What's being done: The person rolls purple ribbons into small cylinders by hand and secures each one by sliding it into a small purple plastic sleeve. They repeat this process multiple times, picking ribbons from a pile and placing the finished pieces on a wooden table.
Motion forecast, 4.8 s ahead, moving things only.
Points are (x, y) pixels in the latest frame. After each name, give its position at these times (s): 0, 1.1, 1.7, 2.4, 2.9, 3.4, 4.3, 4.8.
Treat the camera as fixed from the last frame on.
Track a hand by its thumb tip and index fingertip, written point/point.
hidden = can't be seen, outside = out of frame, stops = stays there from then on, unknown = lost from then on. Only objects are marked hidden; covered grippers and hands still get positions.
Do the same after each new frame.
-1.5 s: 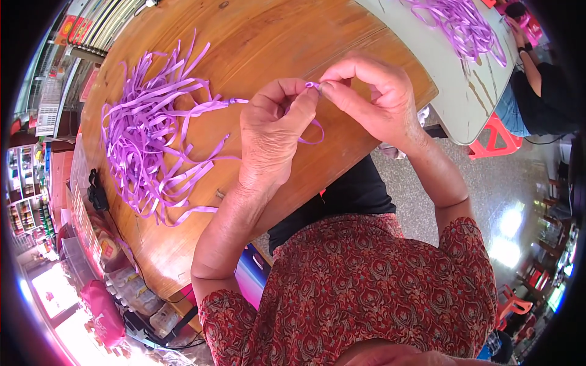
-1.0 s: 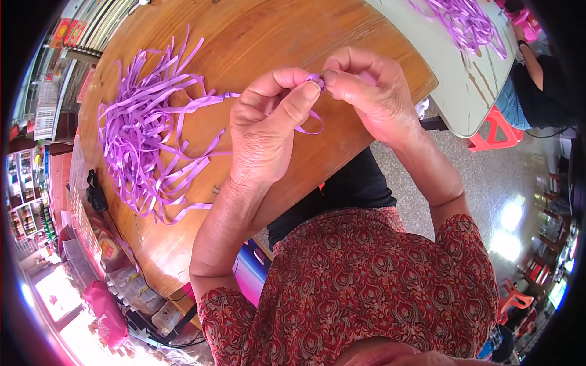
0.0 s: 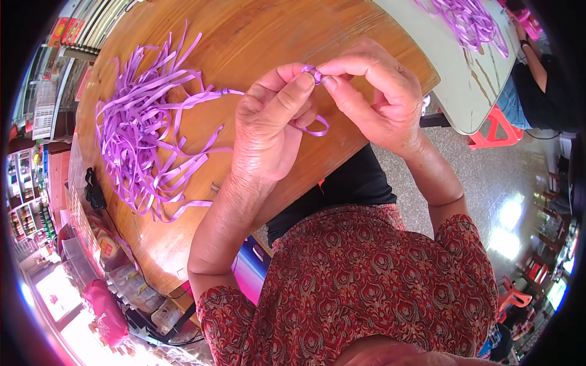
purple ribbon with plastic sleeves: (312, 73) (330, 79) (330, 77) (335, 86) (337, 94) (340, 73) (216, 84) (181, 93)
left hand: (302, 79)/(308, 70) (321, 88)/(322, 76) (317, 89)/(319, 81) (321, 91)/(321, 91) (325, 95)/(324, 96) (310, 82)/(312, 73) (214, 91)/(214, 83) (184, 97)/(187, 89)
right hand: (335, 79)/(328, 66) (341, 79)/(340, 69) (349, 76)/(341, 43) (362, 93)/(356, 72) (351, 99)/(344, 81) (376, 69)/(373, 61) (227, 97)/(210, 73) (195, 98)/(169, 88)

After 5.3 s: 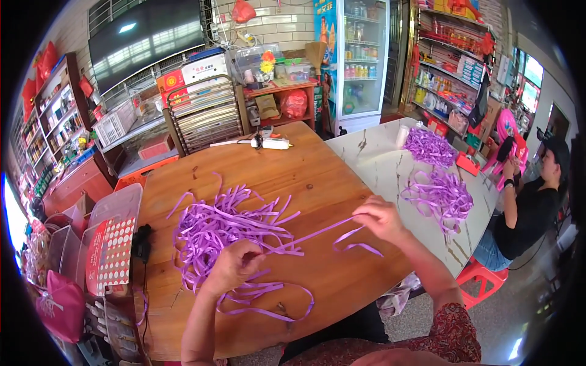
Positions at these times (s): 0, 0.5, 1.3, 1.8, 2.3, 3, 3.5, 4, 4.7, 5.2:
purple ribbon with plastic sleeves: (311, 235) (310, 227) (301, 213) (287, 207) (322, 260) (303, 272) (304, 278) (303, 276) (323, 251) (323, 249)
left hand: (263, 258)/(259, 255) (215, 251)/(211, 250) (179, 242)/(179, 242) (163, 220)/(176, 218) (207, 220)/(233, 224) (260, 236)/(293, 222) (288, 244)/(307, 232) (299, 252)/(283, 212) (310, 218)/(309, 211) (309, 217)/(308, 211)
right hand: (357, 220)/(358, 216) (405, 202)/(405, 199) (427, 175)/(422, 175) (433, 177)/(428, 174) (420, 181)/(414, 169) (301, 249)/(296, 232) (306, 256)/(303, 248) (306, 264)/(297, 245) (318, 220)/(312, 207) (326, 215)/(325, 202)

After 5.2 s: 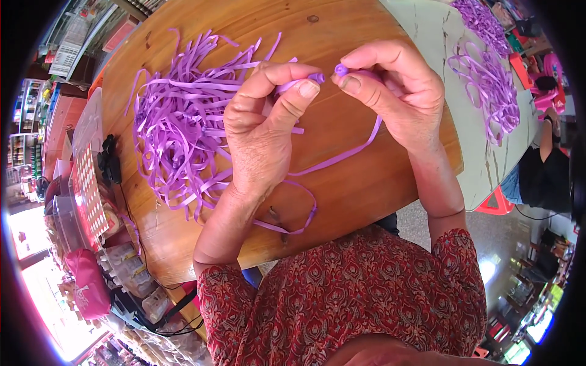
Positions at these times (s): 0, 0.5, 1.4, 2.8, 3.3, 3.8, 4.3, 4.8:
purple ribbon with plastic sleeves: (337, 159) (329, 160) (324, 159) (335, 158) (329, 161) stops
left hand: (311, 87)/(308, 73) (306, 88)/(303, 73) (302, 89)/(304, 76) (311, 94)/(319, 80) (300, 89)/(301, 75) (308, 93)/(305, 80) (309, 94)/(306, 80) (311, 96)/(309, 83)
right hand: (349, 85)/(347, 59) (336, 91)/(328, 68) (330, 99)/(318, 66) (328, 95)/(325, 79) (332, 85)/(327, 72) (336, 89)/(329, 70) (334, 89)/(328, 75) (335, 88)/(328, 76)

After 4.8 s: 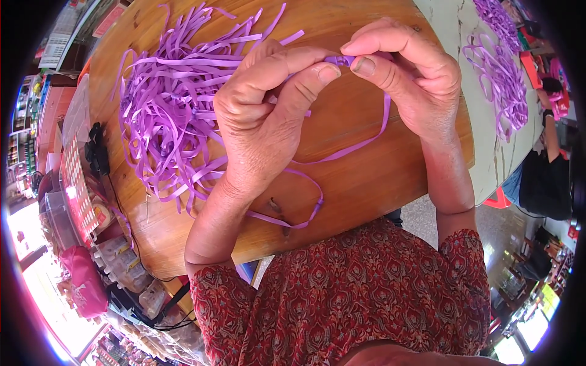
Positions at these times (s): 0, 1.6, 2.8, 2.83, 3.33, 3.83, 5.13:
purple ribbon with plastic sleeves: (348, 150) (344, 146) (359, 165) (359, 166) (364, 170) (392, 132) hidden
left hand: (326, 73)/(325, 57) (334, 86)/(336, 67) (337, 97)/(335, 77) (338, 95)/(334, 75) (332, 81)/(326, 62) (305, 71)/(296, 40) (376, 163)/(365, 154)
right hand: (358, 65)/(351, 50) (359, 84)/(355, 64) (355, 77)/(346, 92) (356, 73)/(345, 87) (360, 53)/(357, 68) (407, 26)/(391, 30) (243, 53)/(242, 41)

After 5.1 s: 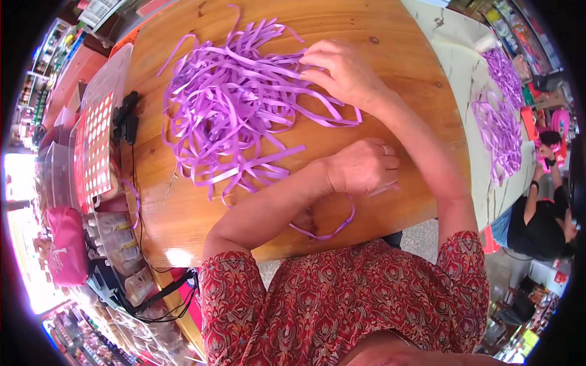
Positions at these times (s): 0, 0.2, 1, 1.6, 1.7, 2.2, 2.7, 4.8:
purple ribbon with plastic sleeves: (304, 62) (302, 63) (384, 75) (383, 91) (385, 93) (387, 95) (405, 117) (381, 99)
left hand: (393, 186)/(386, 177) (396, 181)/(387, 174) (372, 106)/(379, 95) (325, 64)/(336, 55) (323, 63)/(334, 55) (307, 58)/(305, 57) (273, 35)/(250, 21) (374, 97)/(378, 86)
right hand: (309, 74)/(309, 63) (301, 76)/(303, 69) (418, 79)/(407, 77) (429, 115)/(424, 114) (432, 116)/(427, 113) (460, 114)/(457, 105) (472, 118)/(472, 105) (391, 111)/(393, 103)

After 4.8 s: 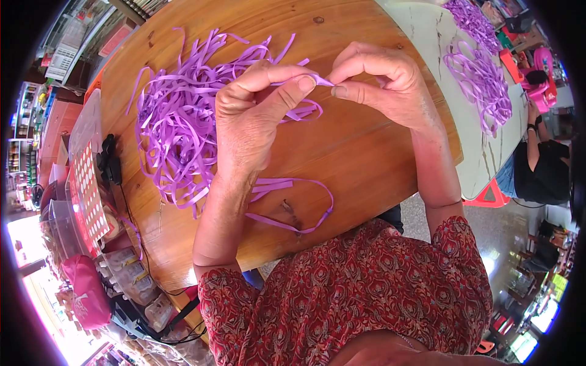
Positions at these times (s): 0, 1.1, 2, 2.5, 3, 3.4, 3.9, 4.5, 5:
purple ribbon with plastic sleeves: (319, 81) (310, 65) (302, 69) (311, 77) (305, 81) (309, 79) (302, 75) (312, 76) (312, 73)
right hand: (337, 90)/(335, 81) (324, 82)/(308, 63) (319, 83)/(312, 70) (319, 84)/(304, 69) (324, 86)/(309, 73) (323, 68)/(323, 56) (314, 82)/(315, 73) (323, 74)/(317, 76) (325, 71)/(320, 56)

